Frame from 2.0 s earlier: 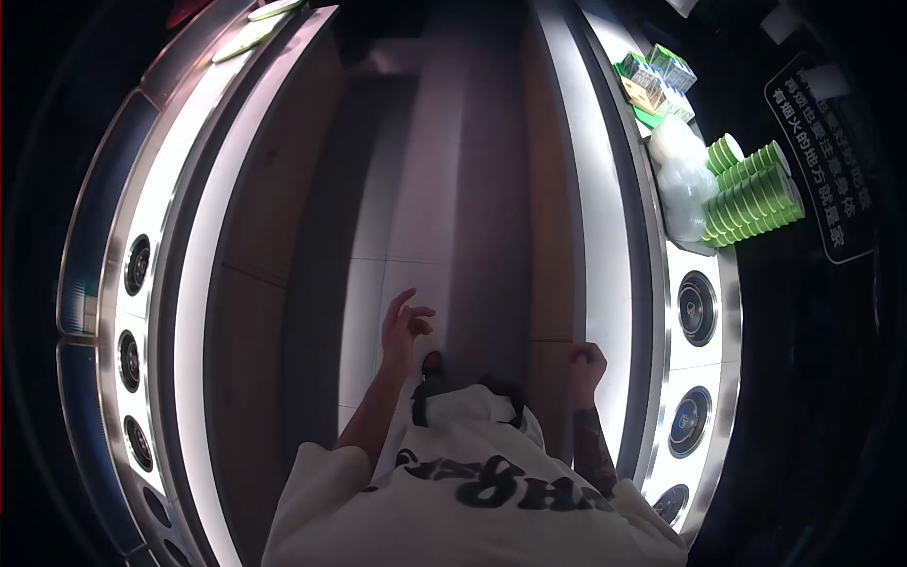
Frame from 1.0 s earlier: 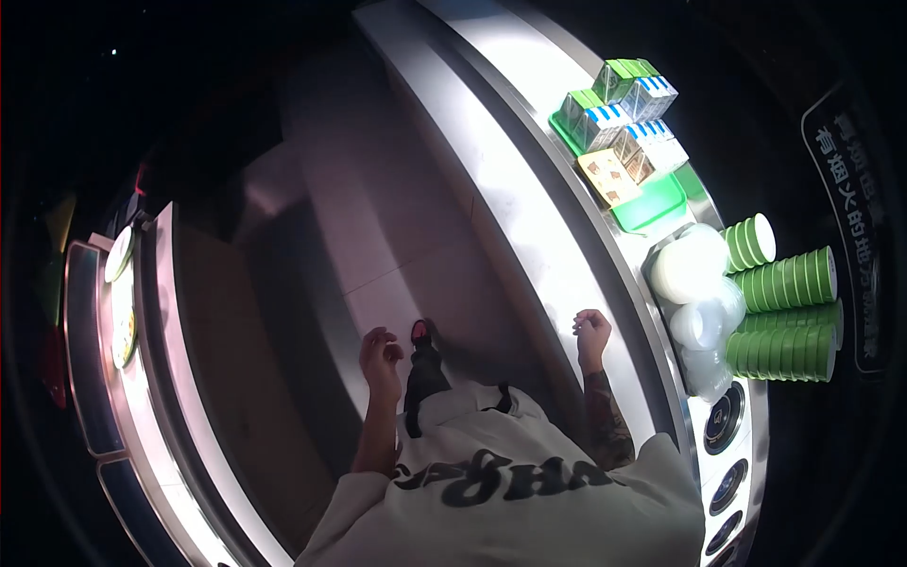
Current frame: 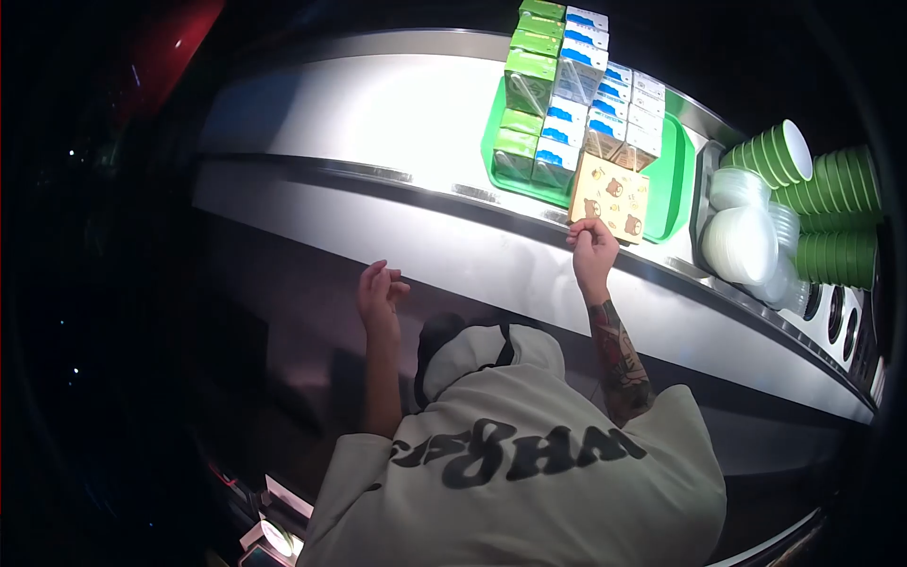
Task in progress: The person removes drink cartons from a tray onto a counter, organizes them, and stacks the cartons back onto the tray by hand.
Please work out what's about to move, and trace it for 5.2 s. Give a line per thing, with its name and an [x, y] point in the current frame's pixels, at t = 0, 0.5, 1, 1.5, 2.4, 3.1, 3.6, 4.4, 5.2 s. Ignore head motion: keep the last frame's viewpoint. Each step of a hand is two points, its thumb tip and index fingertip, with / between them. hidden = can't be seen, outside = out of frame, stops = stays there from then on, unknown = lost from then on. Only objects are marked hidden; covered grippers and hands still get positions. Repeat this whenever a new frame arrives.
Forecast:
bunch of four green drink cartons: [534, 54] [534, 54] [534, 54] [541, 43] [498, 54] [374, 108] [373, 98] [352, 61] [353, 51]
left hand: [384, 274]/[384, 264] [455, 207]/[464, 200] [479, 92]/[477, 70] [521, 65]/[514, 8] outside/[496, 8] [356, 83]/[361, 81] [351, 106]/[335, 91] [369, 79]/[319, 77] [549, 66]/[540, 48]
right hand: [584, 232]/[572, 229] [554, 254]/[548, 246] [577, 162]/[595, 151] [524, 107]/[557, 85] [456, 103]/[501, 80] [372, 148]/[403, 113] [380, 126]/[431, 91] [382, 95]/[392, 83] [489, 161]/[525, 178]

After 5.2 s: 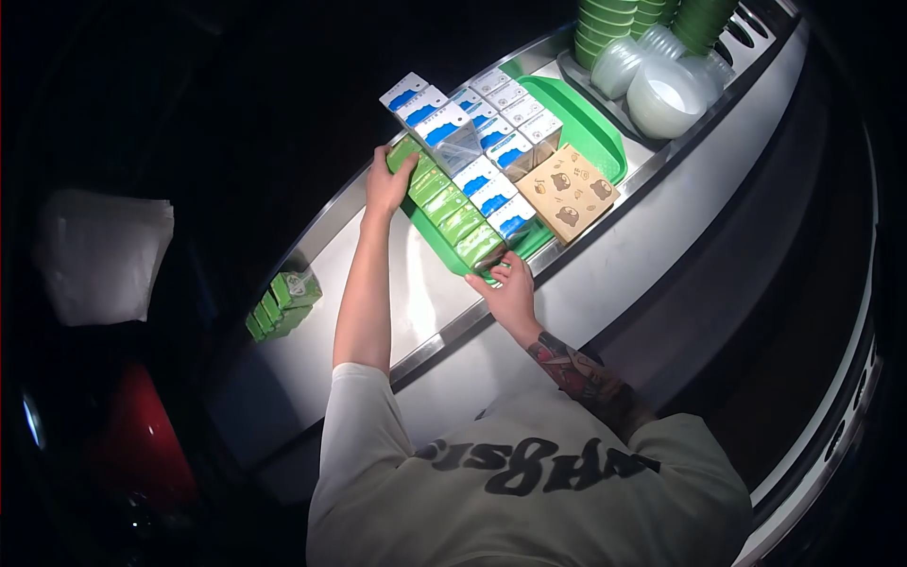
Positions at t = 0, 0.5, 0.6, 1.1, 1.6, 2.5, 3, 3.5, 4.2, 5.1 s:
bunch of three green drink cartons: [465, 230] [472, 260] [463, 270] [364, 304] [324, 292] stops
bunch of three green drink cartons: [419, 173] [404, 209] [387, 231] [317, 334] [293, 338] [279, 342] stops
bunch of three white and blue milk cartons: [431, 120] [431, 120] [431, 120] [431, 120] [431, 120] [431, 120] [419, 133] [336, 364] [317, 366] [315, 370]
left hand: [416, 158]/[391, 151] [410, 205]/[370, 189] [392, 237]/[350, 224] [352, 358]/[312, 364] [327, 335]/[282, 359] [393, 142]/[380, 139] [384, 118]/[389, 122] [311, 377]/[319, 367] [339, 373]/[312, 367] [329, 374]/[301, 373]
right hand: [469, 277]/[501, 254] [469, 290]/[483, 269] [463, 299]/[482, 268] [397, 326]/[383, 276] [378, 302]/[368, 286] [524, 254]/[547, 217] [433, 180]/[458, 134] [348, 380]/[349, 340] [526, 308]/[523, 303] [510, 248]/[527, 205]

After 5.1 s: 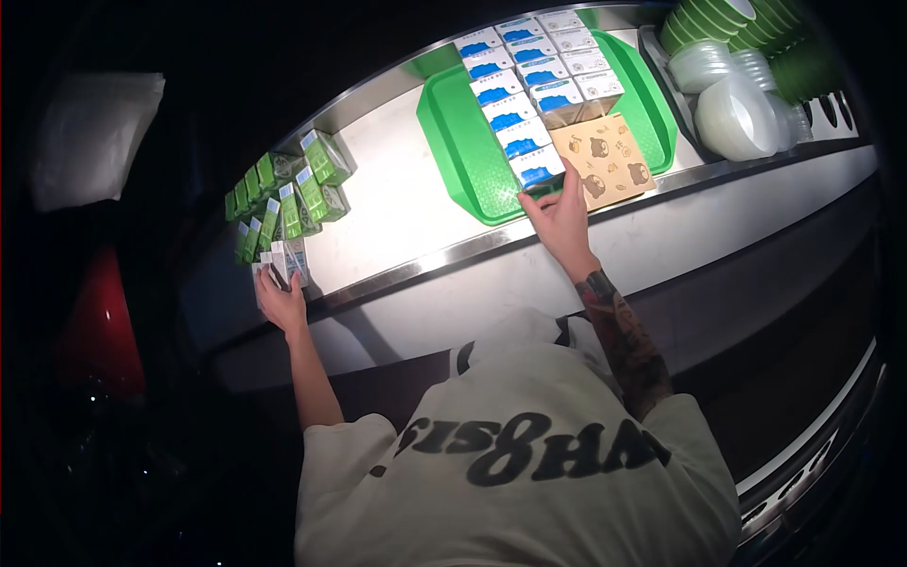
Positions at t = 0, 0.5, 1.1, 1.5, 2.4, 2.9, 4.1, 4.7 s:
bunch of three white and blue milk cartons: [282, 266] [262, 256] [261, 247] stops
white and blue milk carton: [537, 170] [537, 170] [534, 176] [534, 182] [346, 204] [338, 194] [334, 196] [468, 73]
pair of white and blue milk cartons: [517, 128] [517, 128] [516, 130] [507, 140] [318, 247] [320, 245] [321, 233] [333, 229]
pair of white and blue milk cartons: [493, 78] [493, 78] [495, 78] [475, 89] [279, 280] [268, 262] stops
white and blue milk carton: [478, 44] [478, 44] [481, 45] [452, 61] [267, 304] [246, 273] stops
left hand: [296, 273]/[267, 266] [277, 258]/[252, 250] [468, 47]/[454, 37] [482, 78]/[442, 62] [289, 285]/[268, 302] [282, 278]/[272, 286] [348, 238]/[307, 215] [353, 229]/[291, 216]
right hand: [523, 197]/[557, 159] [517, 195]/[557, 154] [515, 195]/[551, 161] [513, 197]/[542, 156] [352, 231]/[356, 175] [449, 255]/[450, 254] [340, 198]/[327, 187] [480, 76]/[472, 50]

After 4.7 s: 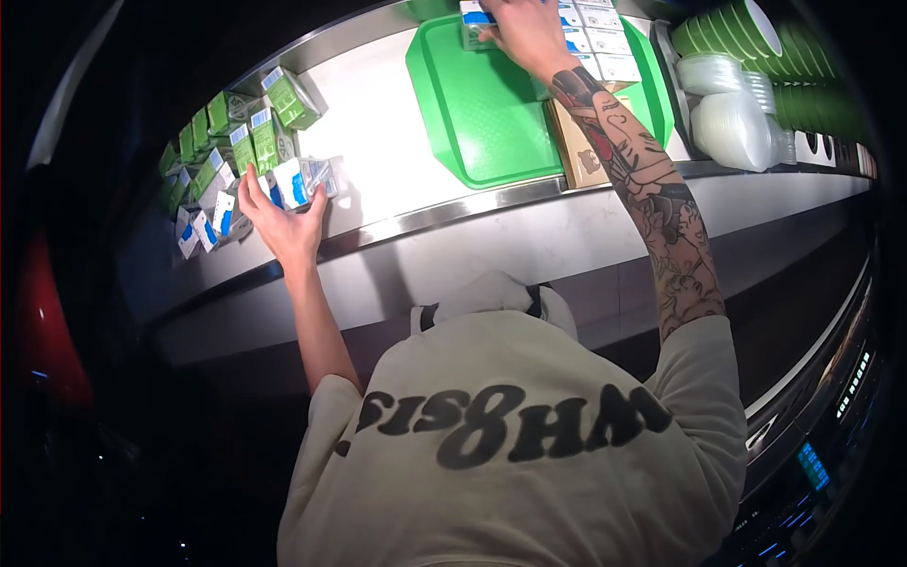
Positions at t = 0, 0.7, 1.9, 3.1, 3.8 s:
white and blue milk carton: [479, 24] [493, 1] stops
pair of white and blue milk cartons: [298, 183] [297, 184] [509, 35] stops
pair of white and blue milk cartons: [217, 221] [217, 221] [217, 221] [272, 230] [453, 141]
left hand: [321, 184]/[248, 166] [328, 189]/[277, 188] [447, 88]/[415, 37] [296, 239]/[223, 224] [463, 185]/[408, 125]
right hand: [495, 29]/[492, 1] [474, 68]/[464, 38] [515, 176]/[518, 159] [320, 236]/[297, 190] [465, 179]/[478, 125]

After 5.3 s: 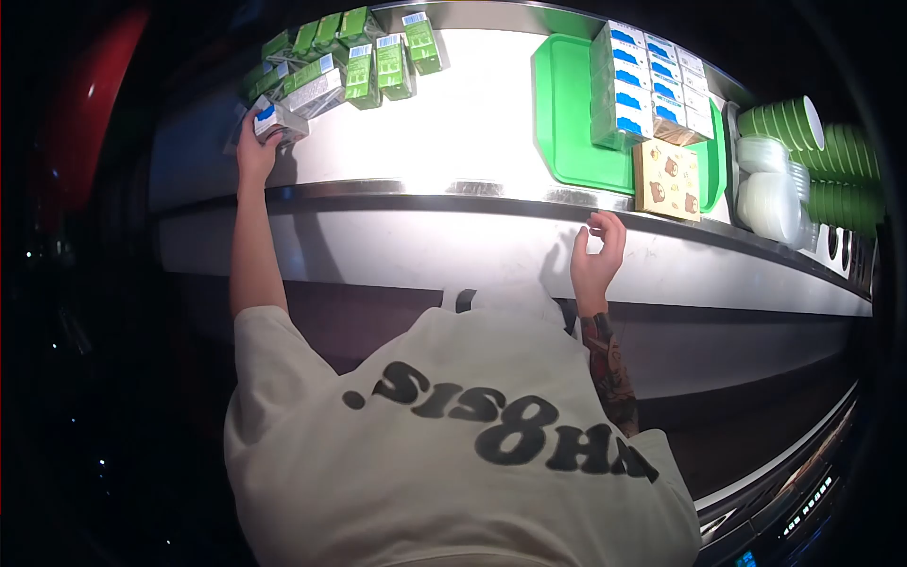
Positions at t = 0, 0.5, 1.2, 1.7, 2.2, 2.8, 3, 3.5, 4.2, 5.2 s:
bunch of three green drink cartons: [393, 64] [393, 64] [393, 64] [393, 64] [393, 64] [399, 68] [405, 85] [413, 101] [456, 95] [476, 111]
white and blue milk carton: [278, 123] [445, 176] [631, 160] stops
left hand: [280, 131]/[254, 113] [426, 181]/[421, 132] [610, 175]/[609, 136] [597, 174]/[589, 140] [407, 108]/[342, 99] [400, 96]/[364, 82] [393, 93]/[372, 71] [369, 86]/[362, 71] [424, 80]/[428, 64] [475, 157]/[455, 74]
right hand: [585, 230]/[593, 216] [572, 219]/[555, 212] [621, 180]/[643, 160] [619, 176]/[633, 162] [474, 106]/[467, 79] [451, 87]/[419, 57] [443, 114]/[440, 78] [465, 75]/[452, 69] [478, 81]/[478, 66] [479, 158]/[497, 94]

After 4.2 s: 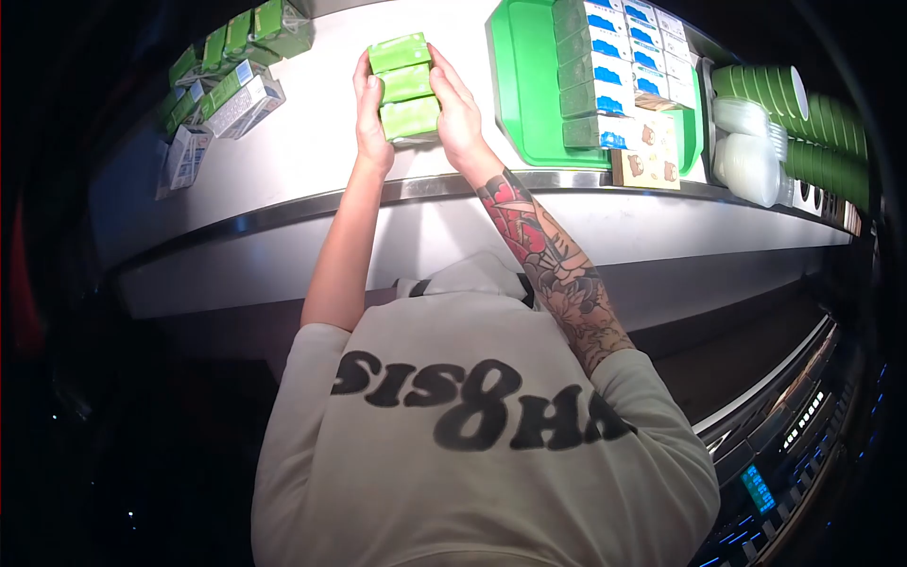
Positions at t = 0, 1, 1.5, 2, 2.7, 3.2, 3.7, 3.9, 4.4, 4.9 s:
bunch of three green drink cartons: [405, 86] [432, 102] [457, 118] [418, 119] [383, 124] [385, 115] stops
tan box with bear pattern: [649, 149] [649, 149] [649, 149] [649, 149] [649, 149] [649, 149] [649, 152] [656, 158] [674, 161] [669, 155]
left hand: [365, 78]/[366, 52] [438, 158]/[401, 61] [463, 171]/[417, 79] [439, 176]/[391, 84] [391, 183]/[346, 96] [405, 157]/[362, 111] [411, 195]/[382, 182] [414, 198]/[389, 184] [410, 209]/[384, 196] [391, 196]/[361, 171]
right hand: [433, 69]/[427, 48] [442, 158]/[455, 80] [468, 179]/[481, 94] [435, 174]/[455, 105] [590, 234]/[586, 253] [661, 192]/[669, 192] [664, 179]/[668, 181] [669, 182]/[674, 184] [681, 183]/[686, 186] [686, 191]/[695, 198]

